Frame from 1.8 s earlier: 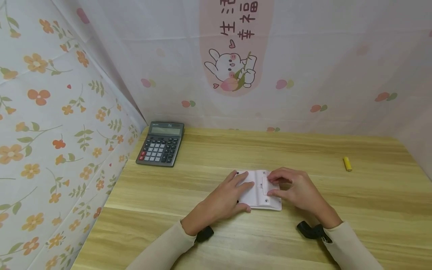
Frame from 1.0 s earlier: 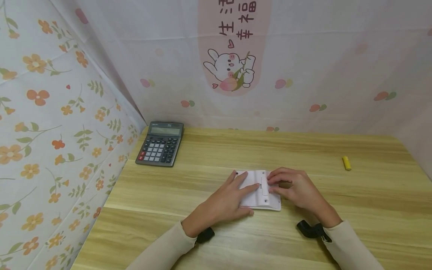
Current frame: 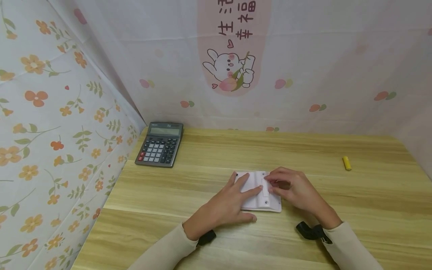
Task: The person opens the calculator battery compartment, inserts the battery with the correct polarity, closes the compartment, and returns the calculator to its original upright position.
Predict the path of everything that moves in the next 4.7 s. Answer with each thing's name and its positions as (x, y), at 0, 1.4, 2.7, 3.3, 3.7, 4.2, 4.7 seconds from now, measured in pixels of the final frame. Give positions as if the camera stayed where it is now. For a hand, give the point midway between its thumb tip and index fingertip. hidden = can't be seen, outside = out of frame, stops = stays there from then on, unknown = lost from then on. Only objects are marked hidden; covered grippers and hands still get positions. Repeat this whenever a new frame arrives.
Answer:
pale pink battery cover: (265, 187) (264, 186) (263, 186) (263, 186) (263, 184) (263, 180) (264, 176)
left hand: (262, 204) (257, 199) (250, 197) (249, 196) (250, 194) (248, 192) (248, 190)
right hand: (270, 186) (269, 188) (269, 193) (271, 192) (271, 191) (274, 189) (281, 182)

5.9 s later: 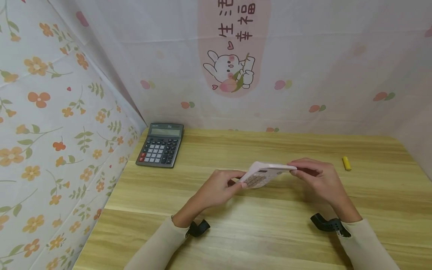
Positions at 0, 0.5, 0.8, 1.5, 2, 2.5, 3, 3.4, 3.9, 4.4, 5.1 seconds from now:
pale pink calculator: (265, 174) (266, 177) (266, 177) (265, 189) (265, 190) (265, 189) (265, 189) (265, 188) (268, 177) (271, 162) (273, 154)
left hand: (251, 181) (248, 181) (246, 181) (249, 186) (250, 190) (250, 190) (249, 198) (249, 197) (254, 188) (260, 174) (263, 164)
right hand: (294, 170) (295, 168) (294, 167) (287, 170) (285, 171) (284, 174) (280, 186) (281, 200) (283, 188) (285, 173) (287, 163)

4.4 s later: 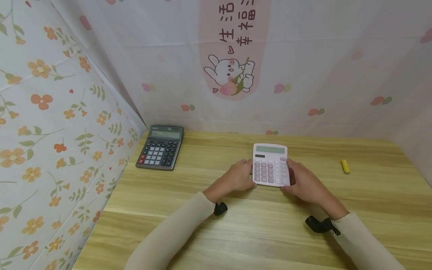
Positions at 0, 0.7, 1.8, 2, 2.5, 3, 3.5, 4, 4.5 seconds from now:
pale pink calculator: (271, 165) (273, 157) stops
left hand: (259, 176) (262, 167) (262, 170) (264, 174) (250, 175) (211, 160) (179, 155) (155, 151) (152, 147)
right hand: (285, 175) (287, 166) (289, 166) (289, 167) (292, 176) (258, 174) (231, 163) (215, 155) (191, 161)

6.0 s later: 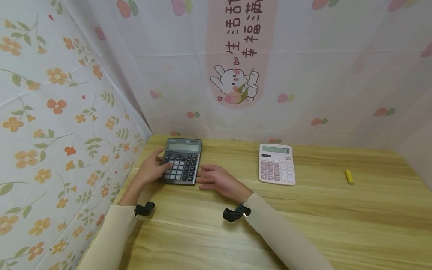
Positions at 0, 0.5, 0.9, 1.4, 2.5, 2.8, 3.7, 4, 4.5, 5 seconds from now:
large dark grey calculator: (181, 161) (193, 170) (199, 178) (211, 188) (242, 204) (251, 206) (258, 207) stops
left hand: (168, 156) (180, 166) (186, 173) (197, 182) (227, 205) (236, 207) (241, 208) (239, 216) (241, 228) (238, 224)
right hand: (203, 172) (219, 178) (225, 186) (238, 193) (270, 206) (280, 209) (288, 208) (286, 192) (276, 177) (270, 179)

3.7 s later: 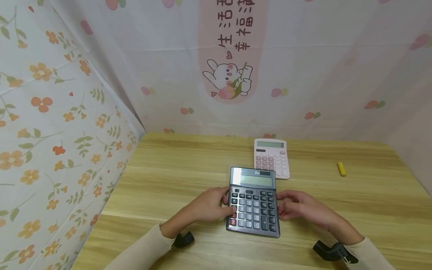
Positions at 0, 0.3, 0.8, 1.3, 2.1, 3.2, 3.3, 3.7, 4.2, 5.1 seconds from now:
large dark grey calculator: (253, 202) (253, 201) (253, 201) (253, 201) (254, 200) (255, 185) (254, 187) (260, 190) (262, 201) (256, 202)
left hand: (236, 204) (235, 211) (237, 223) (233, 219) (235, 215) (240, 202) (240, 202) (242, 207) (248, 218) (236, 213)
right hand: (283, 202) (280, 187) (270, 171) (265, 174) (268, 172) (285, 159) (286, 160) (287, 166) (286, 181) (273, 198)

